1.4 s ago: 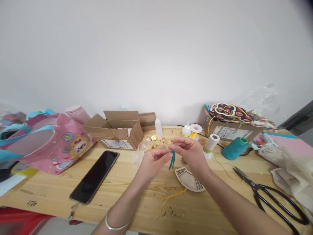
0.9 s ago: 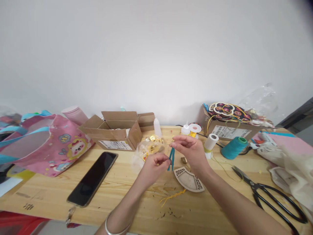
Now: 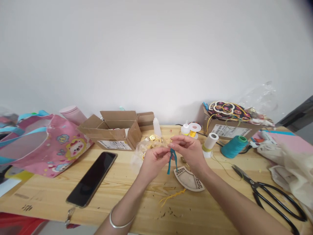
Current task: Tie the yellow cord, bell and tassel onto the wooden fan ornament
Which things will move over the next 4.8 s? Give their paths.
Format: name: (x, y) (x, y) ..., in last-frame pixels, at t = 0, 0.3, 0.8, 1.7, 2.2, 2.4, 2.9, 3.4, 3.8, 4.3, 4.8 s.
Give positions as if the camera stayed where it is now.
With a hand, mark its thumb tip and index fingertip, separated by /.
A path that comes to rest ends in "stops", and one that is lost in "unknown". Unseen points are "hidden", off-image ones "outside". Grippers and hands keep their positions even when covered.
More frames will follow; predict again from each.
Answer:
teal tassel: (173, 159) (174, 155) (174, 157) (172, 155) (173, 155) (174, 155) (176, 153) (173, 159) (173, 159) (176, 153) (173, 153)
left hand: (172, 154)/(176, 154) (171, 168)/(176, 172) (174, 153)/(175, 150) (169, 163)/(171, 167) (172, 150)/(176, 146) (172, 149)/(177, 152) (171, 167)/(178, 173) (178, 150)/(184, 152) (174, 153)/(179, 158) (172, 167)/(174, 175) (177, 147)/(183, 145)
right hand: (170, 146)/(171, 140) (173, 142)/(175, 137) (171, 144)/(172, 139) (172, 143)/(174, 138) (172, 143)/(173, 138) (172, 144)/(174, 138) (175, 140)/(177, 134) (172, 142)/(173, 138) (171, 144)/(171, 139) (177, 139)/(179, 134) (173, 142)/(174, 137)

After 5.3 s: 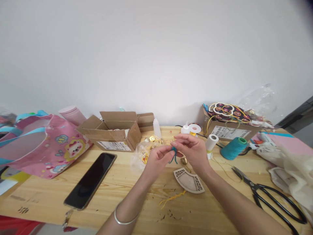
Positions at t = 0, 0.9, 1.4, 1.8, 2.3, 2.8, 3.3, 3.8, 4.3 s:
teal tassel: (175, 154) (170, 158) (173, 165) (176, 163) (181, 155) (177, 157) (182, 152) (186, 179) (196, 178)
left hand: (176, 150)/(182, 150) (171, 163)/(172, 170) (171, 163)/(173, 151) (175, 157)/(178, 164) (174, 162)/(174, 168) (179, 150)/(184, 150) (184, 162)/(185, 164) (181, 158)/(187, 156) (187, 158)/(188, 158)
right hand: (173, 143)/(174, 138) (170, 151)/(171, 143) (170, 153)/(171, 145) (173, 151)/(174, 143) (182, 142)/(183, 134) (176, 145)/(175, 137) (183, 141)/(183, 133) (185, 165)/(182, 151) (190, 163)/(186, 156)

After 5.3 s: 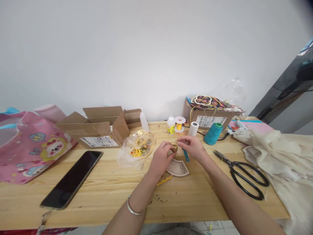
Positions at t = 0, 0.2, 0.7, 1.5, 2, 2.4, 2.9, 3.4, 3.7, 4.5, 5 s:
teal tassel: (186, 155) (186, 156) (183, 155) hidden hidden hidden (184, 148) stops
gold bell: (175, 148) (175, 148) (174, 147) (173, 151) (172, 153) (172, 154) (169, 153) (172, 150) (172, 151) (172, 155) (168, 155)
wooden fan ornament: (178, 168) (178, 168) (177, 168) (173, 166) (172, 167) (172, 168) (171, 165) (168, 166) (166, 166) (173, 164) (170, 165)
yellow cord loop: (164, 181) (164, 181) (160, 185) (165, 193) (165, 194) (166, 194) (166, 189) (169, 193) (171, 193) (158, 183) (161, 190)
left hand: (174, 153)/(176, 152) (174, 153)/(176, 153) (177, 153)/(173, 145) (175, 156)/(176, 146) (174, 158)/(176, 148) (176, 159)/(178, 151) (171, 157)/(172, 151) (171, 153)/(174, 152) (171, 150)/(173, 149) (172, 148)/(174, 148) (168, 147)/(172, 148)
right hand: (177, 143)/(176, 142) (177, 144)/(176, 144) (178, 143)/(179, 142) (179, 150)/(174, 151) (176, 154)/(174, 156) (176, 155)/(174, 158) (176, 149)/(174, 152) (173, 147)/(173, 151) (173, 147)/(173, 149) (172, 145)/(172, 146) (175, 142)/(172, 143)

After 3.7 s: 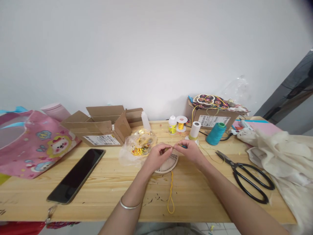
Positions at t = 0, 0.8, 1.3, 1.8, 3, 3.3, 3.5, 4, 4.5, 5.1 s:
teal tassel: (184, 146) (184, 147) (183, 147) (182, 148) (185, 145) (184, 148) (183, 151) (180, 156) (182, 150) (184, 149)
gold bell: (173, 151) (173, 154) (168, 154) (169, 154) (172, 160) stops
wooden fan ornament: (167, 165) (174, 163) (171, 165) (171, 164) (169, 164) (169, 164) (169, 164) (169, 164) (173, 167) (171, 171)
yellow cord loop: (171, 193) (158, 183) (162, 190) (159, 188) (159, 186) (159, 186) (159, 186) (159, 186) (157, 184) (155, 191)
left hand: (172, 149)/(174, 149) (173, 148)/(175, 147) (169, 146)/(173, 148) (169, 145)/(172, 146) (169, 144)/(168, 144) (170, 147)/(170, 144) (171, 148)/(171, 145) (169, 149)/(173, 142) (176, 155)/(174, 148) (172, 152)/(174, 149)
right hand: (174, 146)/(174, 149) (173, 145)/(173, 145) (176, 142)/(173, 143) (173, 146)/(169, 142) (176, 143)/(175, 143) (179, 162)/(172, 166) (178, 162)/(174, 167) (177, 159)/(171, 161) (174, 153)/(171, 153) (177, 150)/(173, 152)

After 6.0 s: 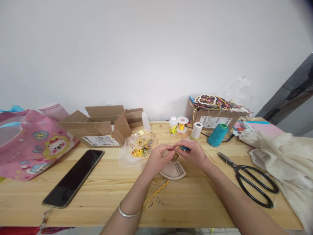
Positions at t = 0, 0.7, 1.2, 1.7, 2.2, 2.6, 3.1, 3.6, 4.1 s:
right hand: (177, 149)/(173, 148) (175, 149)/(175, 154) (175, 150)/(176, 154) (174, 149)/(176, 153) (176, 150)/(175, 153) stops

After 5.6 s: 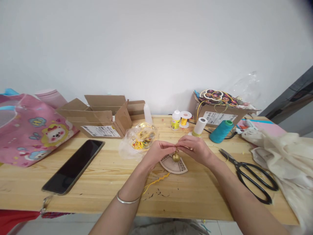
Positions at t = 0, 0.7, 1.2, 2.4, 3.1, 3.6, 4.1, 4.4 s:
gold bell: (176, 157) (176, 157) (175, 151) (176, 150) (178, 151) (179, 153) (177, 155) (175, 153)
left hand: (178, 149)/(179, 147) (178, 151)/(180, 147) (174, 147)/(176, 143) (172, 144)/(174, 142) (179, 155)/(179, 149) (183, 147)/(189, 143) (179, 149)/(183, 149) (178, 148)/(180, 145)
right hand: (179, 147)/(175, 147) (179, 149)/(176, 150) (178, 146)/(176, 147) (180, 141)/(178, 141) (188, 152)/(186, 152) (182, 145)/(179, 146) (179, 146)/(176, 146) (179, 144)/(176, 144)

